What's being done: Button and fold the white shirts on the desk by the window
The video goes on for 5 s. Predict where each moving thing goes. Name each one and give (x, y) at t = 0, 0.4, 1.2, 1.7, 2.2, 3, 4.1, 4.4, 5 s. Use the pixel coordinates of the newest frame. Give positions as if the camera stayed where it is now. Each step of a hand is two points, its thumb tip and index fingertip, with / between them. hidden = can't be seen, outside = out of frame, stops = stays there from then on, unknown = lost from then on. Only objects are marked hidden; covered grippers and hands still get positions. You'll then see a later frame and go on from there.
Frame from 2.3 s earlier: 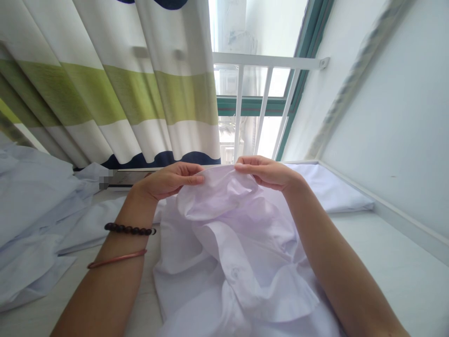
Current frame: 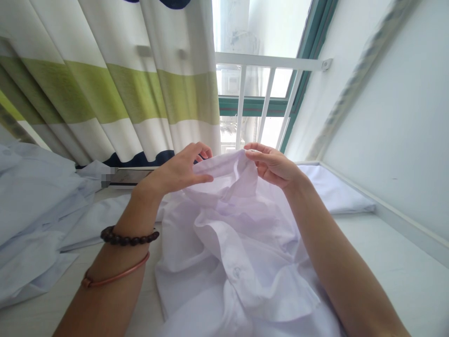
left hand: (215, 180)/(211, 162) (216, 176)/(215, 173) (219, 181)/(215, 177) (203, 175)/(204, 176) (224, 176)/(221, 171) (216, 176)/(219, 179) (223, 167)/(225, 167) (227, 168)/(225, 173) (192, 174)/(188, 172)
right hand: (246, 153)/(245, 148) (243, 159)/(241, 159) (235, 171)/(235, 176) (250, 189)/(248, 185) (234, 175)/(246, 186) (238, 191)/(244, 186) (233, 181)/(240, 184) (231, 180)/(241, 182) (260, 154)/(268, 167)

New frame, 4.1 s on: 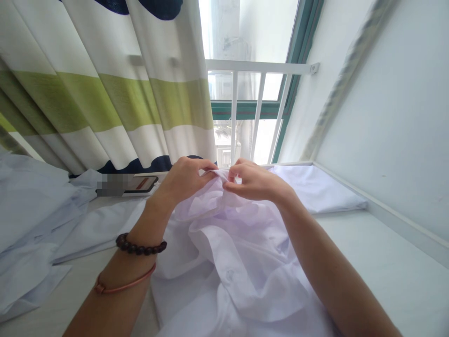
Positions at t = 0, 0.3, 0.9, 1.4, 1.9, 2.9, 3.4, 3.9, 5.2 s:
left hand: (216, 172)/(218, 172) (219, 173)/(218, 177) (186, 180)/(182, 178) (187, 162)/(191, 147) (191, 168)/(198, 160) (206, 199)/(201, 196) (204, 208)/(205, 193) (208, 176)/(210, 180) (215, 175)/(213, 179)
right hand: (225, 185)/(232, 188) (223, 184)/(234, 186) (250, 158)/(259, 170) (248, 168)/(253, 169) (238, 169)/(251, 179) (254, 172)/(238, 184) (249, 182)/(247, 184) (240, 163)/(236, 160) (236, 167)/(238, 173)

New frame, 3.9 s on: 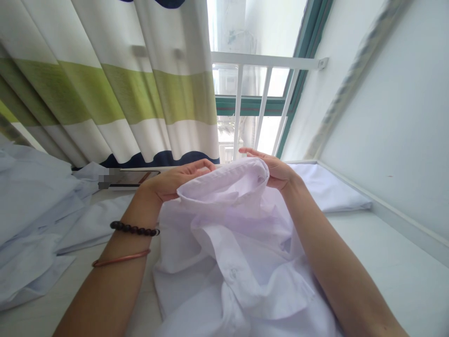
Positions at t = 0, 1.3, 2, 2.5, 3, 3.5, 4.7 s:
left hand: (213, 171)/(214, 175) (219, 170)/(216, 174) (211, 196)/(220, 180) (199, 163)/(195, 165) (195, 154)/(191, 154) (194, 143)/(191, 145) (202, 152)/(195, 148)
right hand: (245, 158)/(240, 155) (241, 162)/(242, 168) (255, 149)/(264, 160) (253, 171)/(245, 162) (248, 190)/(242, 178) (250, 151)/(264, 147) (249, 148)/(248, 147)

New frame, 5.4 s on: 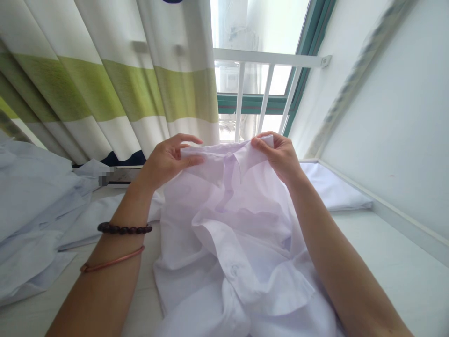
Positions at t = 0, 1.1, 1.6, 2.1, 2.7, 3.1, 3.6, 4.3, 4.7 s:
white button-up shirt: (234, 249) (234, 247) (236, 246) (233, 244) (237, 243) (236, 238) (238, 249) (231, 232) (227, 225)
left hand: (205, 159)/(203, 146) (203, 151)/(200, 146) (210, 183)/(210, 180) (219, 193)/(216, 183) (204, 166)/(202, 165) (216, 184)/(216, 178) (217, 174)/(215, 177) (225, 160)/(223, 163) (224, 155)/(223, 157)
right hand: (252, 139)/(254, 144) (240, 149)/(242, 146) (235, 181)/(238, 163) (239, 186)/(245, 176) (251, 169)/(251, 170) (229, 189)/(234, 175) (236, 199)/(238, 200) (223, 204)/(221, 189) (226, 185)/(224, 186)

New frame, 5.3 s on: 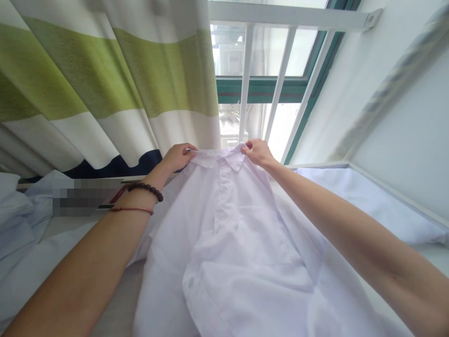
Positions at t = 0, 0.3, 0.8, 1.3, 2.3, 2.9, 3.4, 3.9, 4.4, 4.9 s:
white button-up shirt: (235, 264) (236, 263) (238, 272) (237, 272) (236, 269) (238, 271) (240, 267) (241, 270) (241, 274) (250, 319)
left hand: (196, 155)/(199, 154) (203, 161)/(211, 158) (222, 188)/(220, 194) (225, 187)/(219, 194) (226, 188)/(222, 182) (221, 181)/(221, 183) (190, 161)/(188, 164) (214, 191)/(219, 187) (213, 202)/(216, 190) (200, 225)/(201, 221)
right hand: (243, 150)/(242, 151) (228, 173)/(233, 164) (226, 233)/(223, 217) (231, 233)/(226, 217) (228, 264)/(224, 250) (248, 201)/(246, 200) (262, 158)/(261, 160) (226, 223)/(230, 219) (247, 251)/(236, 236) (253, 224)/(247, 235)

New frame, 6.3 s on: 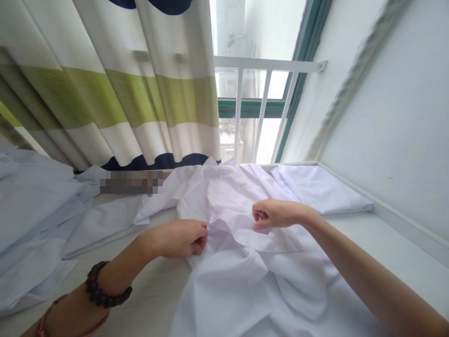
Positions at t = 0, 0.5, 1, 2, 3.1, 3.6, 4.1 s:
left hand: (197, 250)/(200, 255) (201, 254)/(202, 260) (177, 272)/(178, 274) (215, 218)/(215, 222) (220, 192)/(220, 189) (226, 185)/(221, 192) (233, 191)/(231, 189)
right hand: (258, 229)/(262, 224) (277, 220)/(279, 220) (290, 215)/(292, 214) (253, 211)/(251, 212) (240, 244)/(227, 226) (239, 243)/(226, 227) (239, 241)/(226, 228)

